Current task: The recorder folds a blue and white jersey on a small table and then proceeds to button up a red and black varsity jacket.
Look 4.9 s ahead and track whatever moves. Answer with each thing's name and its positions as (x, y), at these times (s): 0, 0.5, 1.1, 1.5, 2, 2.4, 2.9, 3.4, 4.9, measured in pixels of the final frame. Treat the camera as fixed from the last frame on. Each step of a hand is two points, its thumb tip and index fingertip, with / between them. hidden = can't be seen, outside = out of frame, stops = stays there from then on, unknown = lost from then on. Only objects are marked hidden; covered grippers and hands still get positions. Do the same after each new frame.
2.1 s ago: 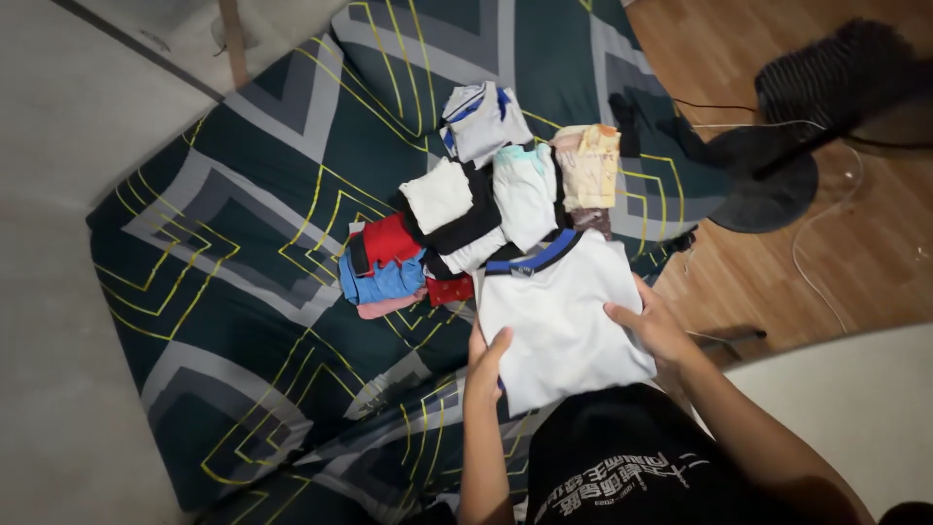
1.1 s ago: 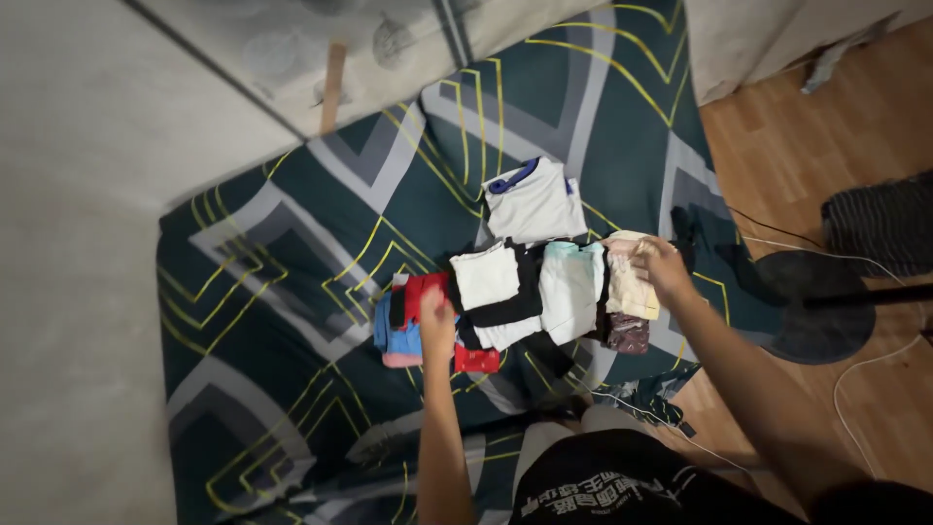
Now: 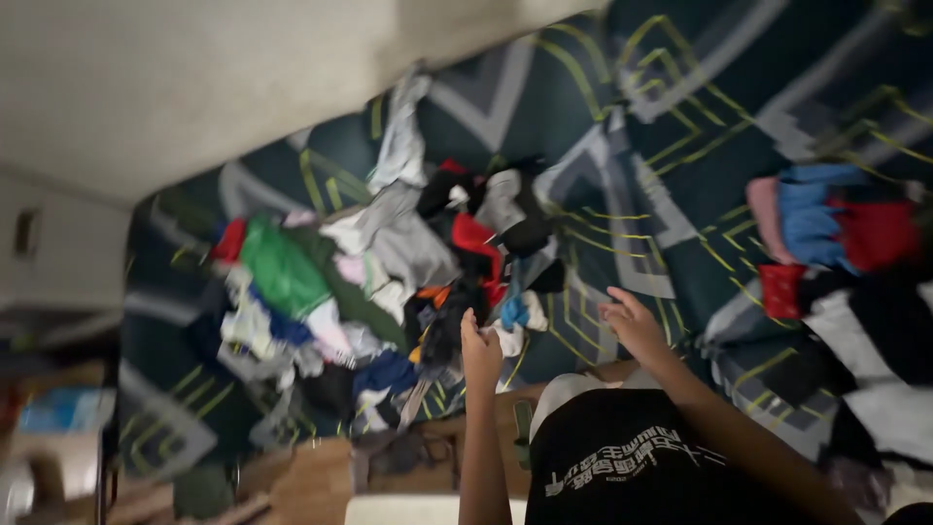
red and black varsity jacket: (472, 233) (472, 233) (466, 180) (461, 166) (478, 261) (480, 352) (462, 332) (457, 305) (385, 366)
left hand: (491, 330)/(470, 308) (436, 300)/(418, 290) (445, 265)/(446, 268) (447, 256)/(433, 248) (384, 215)/(360, 222) (381, 231)/(364, 238) (359, 276)/(349, 283) (326, 360)/(316, 368) (68, 516)/(9, 509)
right hand: (606, 312)/(605, 289) (518, 223)/(521, 210) (445, 188)/(441, 178) (407, 154)/(408, 161) (308, 214)/(323, 232) (271, 247)/(256, 266) (317, 245)/(299, 218) (225, 164)/(223, 155) (130, 321)/(96, 338)

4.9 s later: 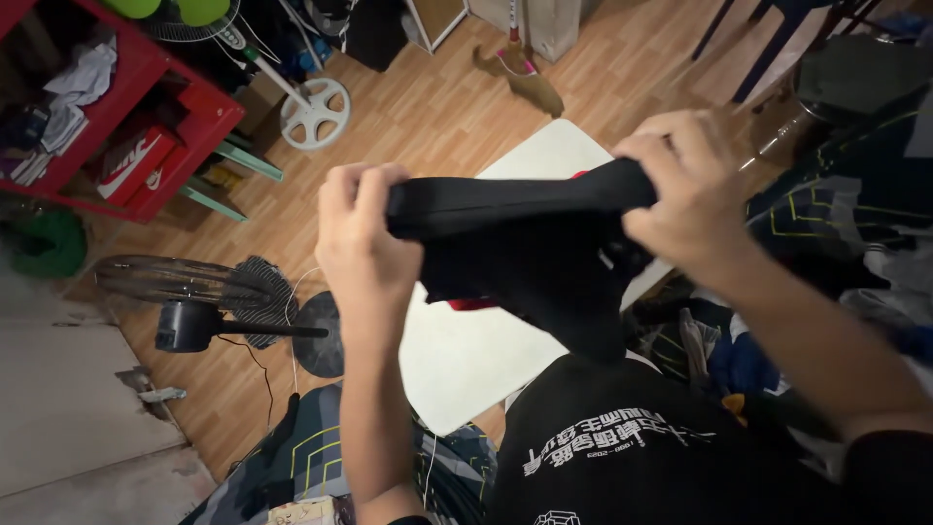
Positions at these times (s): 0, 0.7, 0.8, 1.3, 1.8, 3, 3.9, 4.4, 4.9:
red and black varsity jacket: (522, 245) (523, 230) (514, 233) (605, 293) (546, 275) (542, 264) (530, 272) (521, 279) (520, 275)
left hand: (393, 226)/(401, 175) (374, 235)/(366, 231) (377, 259)/(367, 256) (437, 354)/(414, 344) (457, 288)/(439, 286) (521, 272)/(511, 270) (502, 269)/(498, 264) (496, 266)/(492, 258) (494, 268)/(493, 275)
right hand: (642, 188)/(624, 159) (657, 155)/(645, 123) (659, 166)/(643, 130) (738, 152)/(729, 86) (589, 214)/(589, 195) (541, 236)/(537, 219) (517, 263)/(512, 257) (519, 261)/(511, 259) (501, 269)/(495, 259)

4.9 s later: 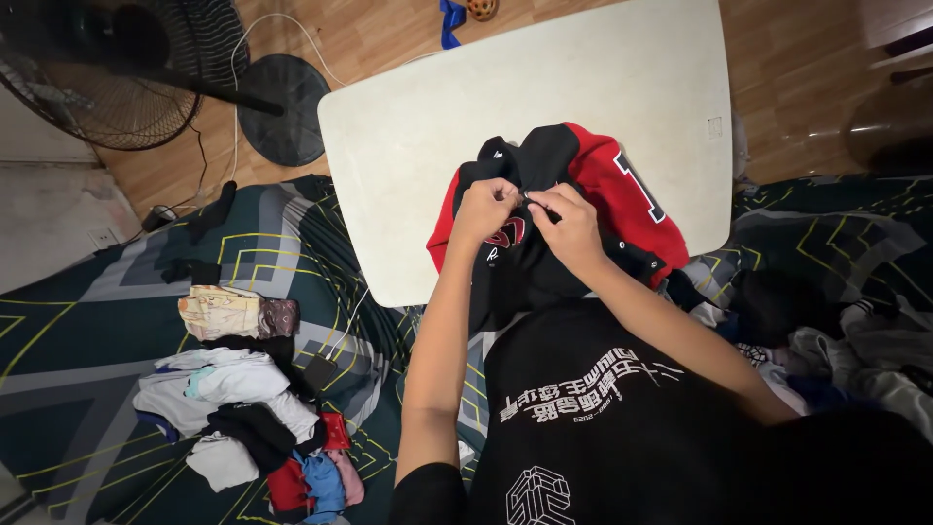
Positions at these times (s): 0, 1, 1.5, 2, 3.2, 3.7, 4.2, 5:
red and black varsity jacket: (547, 219) (547, 222) (549, 219) (562, 220) (565, 218) (556, 204) (545, 200) (552, 206)
left hand: (516, 196)/(511, 202) (522, 197)/(522, 193) (517, 201)/(519, 194) (529, 206)/(520, 198) (534, 207)/(519, 203) (491, 188)/(485, 170) (517, 246)/(503, 233) (560, 261)/(563, 246)
right hand: (532, 208)/(531, 193) (529, 222)/(523, 209) (542, 235)/(540, 227) (531, 225)/(528, 208) (539, 215)/(532, 227) (562, 213)/(571, 176) (558, 201)/(563, 189) (562, 241)/(554, 205)

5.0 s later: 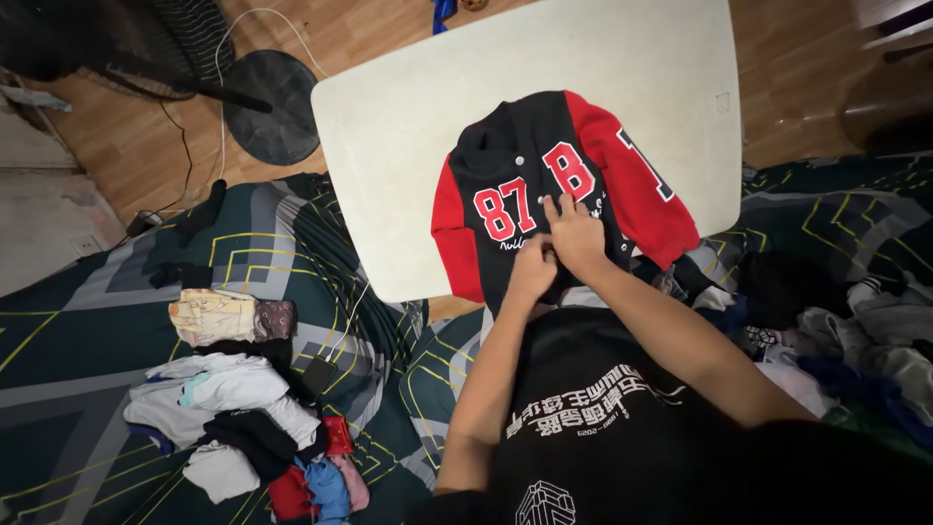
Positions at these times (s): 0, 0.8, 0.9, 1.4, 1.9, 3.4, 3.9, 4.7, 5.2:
red and black varsity jacket: (542, 201) (545, 203) (544, 198) (546, 189) (538, 198) (566, 213) (552, 221) (549, 223) (540, 227)
left hand: (553, 256)/(555, 242) (530, 237)/(518, 202) (529, 239)/(517, 203) (532, 244)/(531, 220) (571, 226)/(582, 227) (582, 212)/(588, 208) (574, 227)/(575, 223) (569, 230)/(570, 229) (554, 236)/(548, 230)
right hand: (554, 236)/(545, 200) (532, 201)/(547, 200) (529, 206)/(544, 201) (546, 193)/(556, 195) (570, 191)/(569, 192) (592, 210)/(593, 208) (576, 222)/(582, 218) (576, 223)/(572, 221) (558, 233)/(555, 230)

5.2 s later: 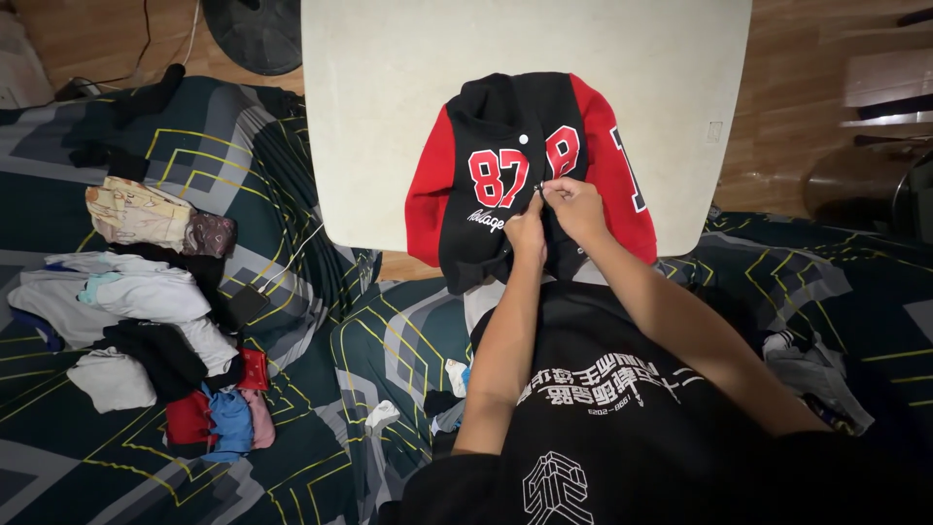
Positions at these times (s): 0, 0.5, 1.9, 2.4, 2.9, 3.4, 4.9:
right hand: (545, 189)/(542, 186) (540, 193)/(543, 190) (535, 196)/(535, 184) (534, 206)/(534, 184) (534, 199)/(527, 182) (537, 200)/(528, 186) (530, 190)/(537, 184)

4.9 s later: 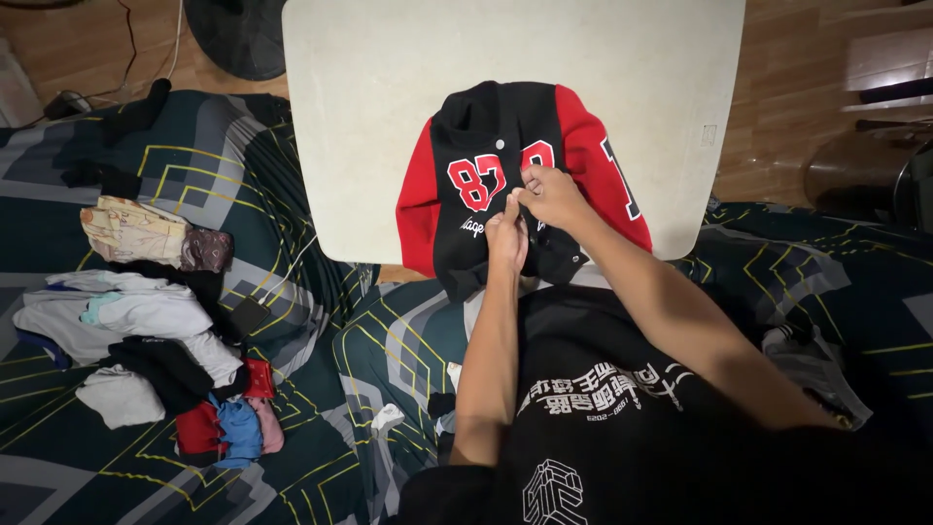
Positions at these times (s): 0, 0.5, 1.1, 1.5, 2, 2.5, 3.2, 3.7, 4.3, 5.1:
red and black varsity jacket: (513, 184) (522, 181) (532, 165) (535, 160) (538, 157) (540, 161) (540, 169) (544, 170) (546, 172) (553, 172)
left hand: (511, 195)/(521, 193) (514, 206)/(522, 210) (527, 232)/(514, 204) (503, 207)/(487, 193) (526, 246)/(518, 221) (533, 226)/(531, 214) (532, 229)/(535, 216) (539, 221)/(542, 198) (544, 221)/(544, 209) (539, 234)/(536, 220)
right hand: (516, 192)/(523, 186) (535, 208)/(537, 200) (556, 211)/(564, 205) (566, 223)/(573, 209) (552, 207)/(557, 195) (552, 212)/(556, 203) (548, 226)/(540, 210) (548, 225)/(545, 204) (545, 225)/(548, 212) (560, 220)/(557, 213)

